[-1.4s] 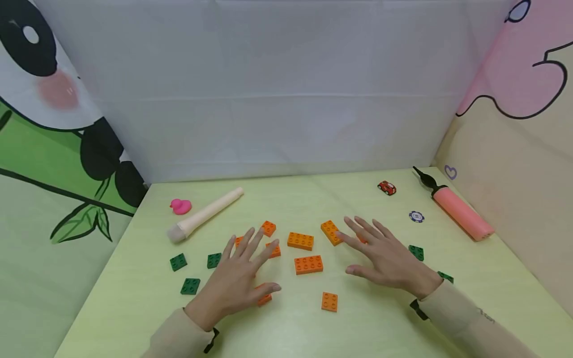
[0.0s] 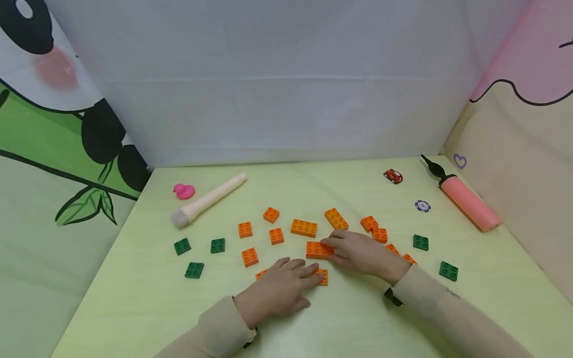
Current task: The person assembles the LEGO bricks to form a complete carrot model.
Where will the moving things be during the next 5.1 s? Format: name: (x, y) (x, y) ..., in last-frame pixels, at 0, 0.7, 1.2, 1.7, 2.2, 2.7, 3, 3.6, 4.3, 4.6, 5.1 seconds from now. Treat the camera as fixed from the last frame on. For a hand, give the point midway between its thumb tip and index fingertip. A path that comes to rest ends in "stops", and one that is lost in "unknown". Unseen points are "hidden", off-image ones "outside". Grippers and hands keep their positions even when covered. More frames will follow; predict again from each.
long orange brick: (320, 251) (323, 255) (317, 268) stops
long yellow-orange brick: (337, 220) (337, 220) (337, 220) (337, 220) (337, 220) (337, 220) (337, 220) (336, 219) (341, 244) (335, 261) (334, 264)
left hand: (310, 289) (295, 281) (298, 267) stops
right hand: (317, 252) (320, 257) (315, 269) (316, 272) (316, 272) (316, 273) (316, 272) (328, 221) (335, 245) (331, 261) (329, 265)

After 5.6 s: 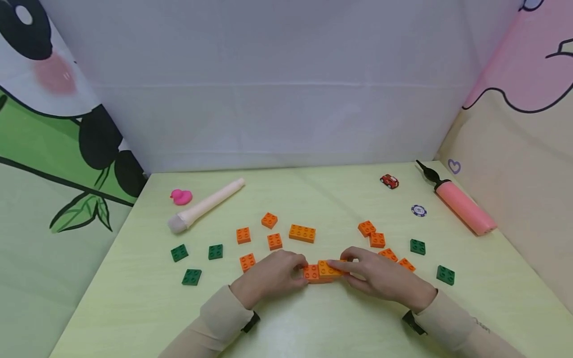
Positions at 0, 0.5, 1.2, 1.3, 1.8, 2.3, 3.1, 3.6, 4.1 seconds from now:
long yellow-orange brick: (302, 234) (302, 234) (302, 234) (302, 234) (304, 235) (305, 244) (303, 267) stops
left hand: (300, 275) (300, 276) (302, 262) (300, 252) (291, 234) (296, 245) (296, 269) stops

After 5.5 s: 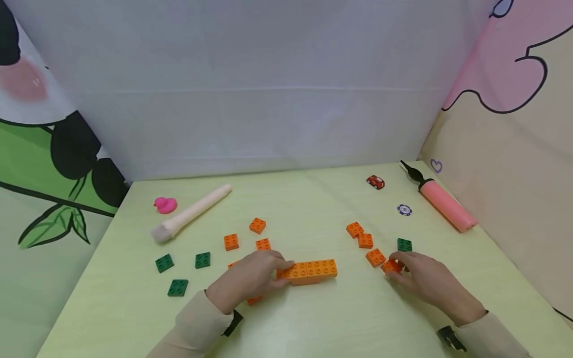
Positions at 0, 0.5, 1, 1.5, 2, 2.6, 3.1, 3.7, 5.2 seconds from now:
small square orange brick: (392, 266) (383, 251) (335, 263) stops
small square orange brick: (375, 258) (375, 258) (375, 258) (375, 258) (375, 258) (375, 258) (375, 258) (374, 256) (317, 267)
right hand: (379, 270) (372, 255) (327, 263) (321, 266) (320, 266) (324, 261) (365, 253) (362, 258) (306, 268)

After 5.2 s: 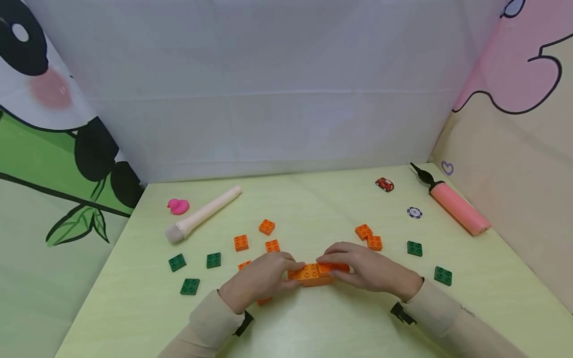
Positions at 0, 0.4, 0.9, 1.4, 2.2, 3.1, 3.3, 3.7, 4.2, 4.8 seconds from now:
small square orange brick: (264, 301) (264, 301) (264, 301) (264, 301) (263, 291) (279, 267) (295, 266) (308, 265) stops
left hand: (295, 275) (295, 274) (295, 274) (295, 275) (261, 292) (276, 269) (293, 267) (304, 265) stops
right hand: (315, 269) (315, 269) (315, 269) (329, 267) stops

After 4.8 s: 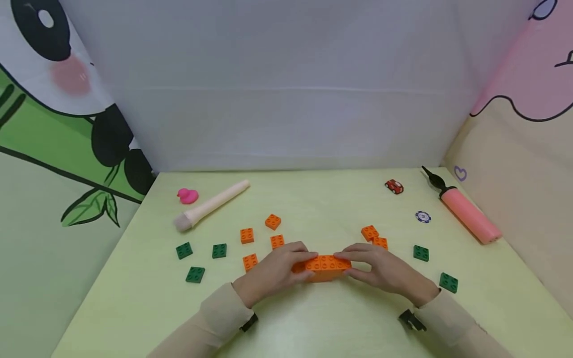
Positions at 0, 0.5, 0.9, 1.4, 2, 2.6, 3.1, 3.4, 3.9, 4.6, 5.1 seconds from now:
small square orange brick: (251, 263) (251, 263) (251, 263) (251, 263) (252, 264) (271, 257) (295, 261) stops
left hand: (309, 265) (311, 265) (311, 265) (291, 263) (246, 265) (267, 258) (289, 263) (293, 265) stops
right hand: (331, 265) (333, 265) (332, 266) (332, 266) (332, 266) (332, 266) (333, 266) (333, 265) (333, 265) (333, 264) (341, 252)

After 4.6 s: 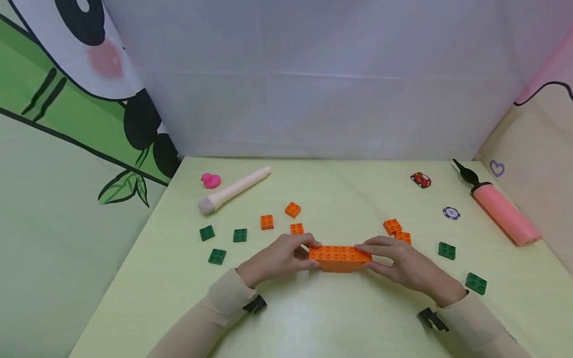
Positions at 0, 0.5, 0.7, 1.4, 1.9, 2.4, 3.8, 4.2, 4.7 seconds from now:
small square orange brick: (404, 238) (404, 238) (404, 238) (402, 239) (389, 233) (361, 250) (356, 250) stops
right hand: (352, 257) (361, 245) (379, 236) (390, 240) (380, 235) (352, 252) (347, 252) (372, 223) (382, 227)

